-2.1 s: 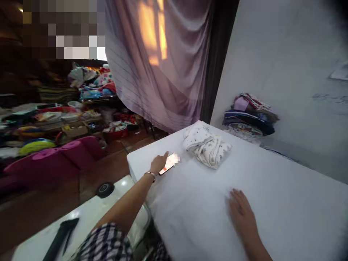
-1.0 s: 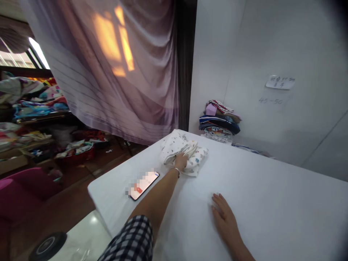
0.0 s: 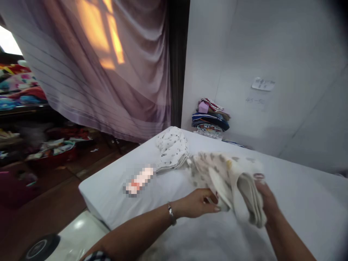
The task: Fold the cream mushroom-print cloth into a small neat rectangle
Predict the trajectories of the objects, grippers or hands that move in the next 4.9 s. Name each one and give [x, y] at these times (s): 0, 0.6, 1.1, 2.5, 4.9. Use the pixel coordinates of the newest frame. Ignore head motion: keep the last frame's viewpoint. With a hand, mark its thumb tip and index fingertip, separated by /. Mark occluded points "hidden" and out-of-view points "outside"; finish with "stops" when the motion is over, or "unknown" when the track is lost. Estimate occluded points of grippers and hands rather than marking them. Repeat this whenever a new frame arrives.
cream mushroom-print cloth: [231, 185] [260, 226] [278, 243] [248, 233] [295, 207]
left hand: [220, 210]/[219, 206] [237, 208]/[232, 208] [273, 213]/[264, 214] [190, 203]/[183, 198] [214, 135]/[211, 137]

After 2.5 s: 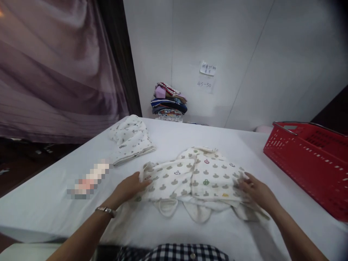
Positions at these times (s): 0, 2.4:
cream mushroom-print cloth: [196, 181] [221, 155]
left hand: [151, 180]/[144, 178] [167, 117]/[165, 120]
right hand: [243, 182]/[243, 178] [248, 132]/[249, 131]

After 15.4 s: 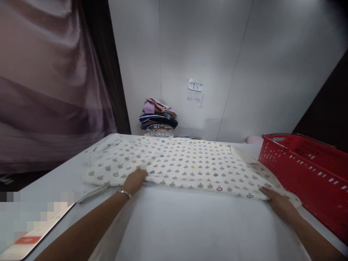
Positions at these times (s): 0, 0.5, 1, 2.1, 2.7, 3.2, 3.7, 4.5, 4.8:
cream mushroom-print cloth: [185, 165] [199, 218] [187, 218] [195, 211] [199, 211] [198, 214] [198, 213] stops
left hand: [141, 178]/[148, 178] outside [97, 210]/[91, 200] [157, 191]/[160, 192] [160, 185]/[161, 184] [160, 196]/[153, 181] [146, 189]/[148, 186] [153, 195]/[159, 189] [158, 201]/[160, 188]

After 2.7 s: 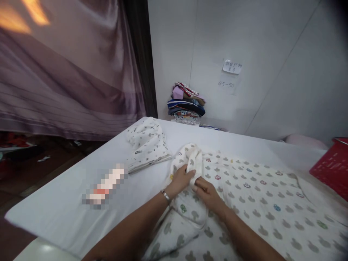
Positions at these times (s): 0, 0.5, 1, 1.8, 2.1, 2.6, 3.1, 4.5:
cream mushroom-print cloth: [239, 207] [239, 209] [237, 208] [241, 210] [242, 210] [240, 205] [208, 193] [197, 183]
left hand: [194, 171]/[194, 170] [195, 182]/[187, 165] [182, 172]/[182, 169] [193, 180]/[198, 175] [197, 187]/[198, 175] [175, 163]/[178, 159] [147, 125]/[147, 123] [146, 128]/[147, 128]
right hand: [195, 185]/[192, 187] [198, 175]/[199, 168] [200, 177]/[200, 170] [194, 186]/[192, 173] [197, 191]/[190, 172] [194, 189]/[189, 175] [201, 189]/[196, 183] [223, 148]/[221, 146]

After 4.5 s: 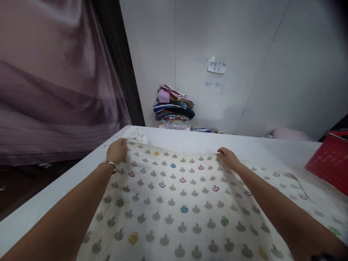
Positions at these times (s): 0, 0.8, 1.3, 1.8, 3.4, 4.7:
cream mushroom-print cloth: [196, 203] outside [189, 205] [196, 211] [197, 201] [228, 220]
left hand: [127, 142]/[128, 141] [61, 122]/[77, 114] unknown
right hand: [219, 154]/[216, 152] [309, 172]/[302, 168] outside [231, 152]/[232, 154] outside/[344, 198] outside

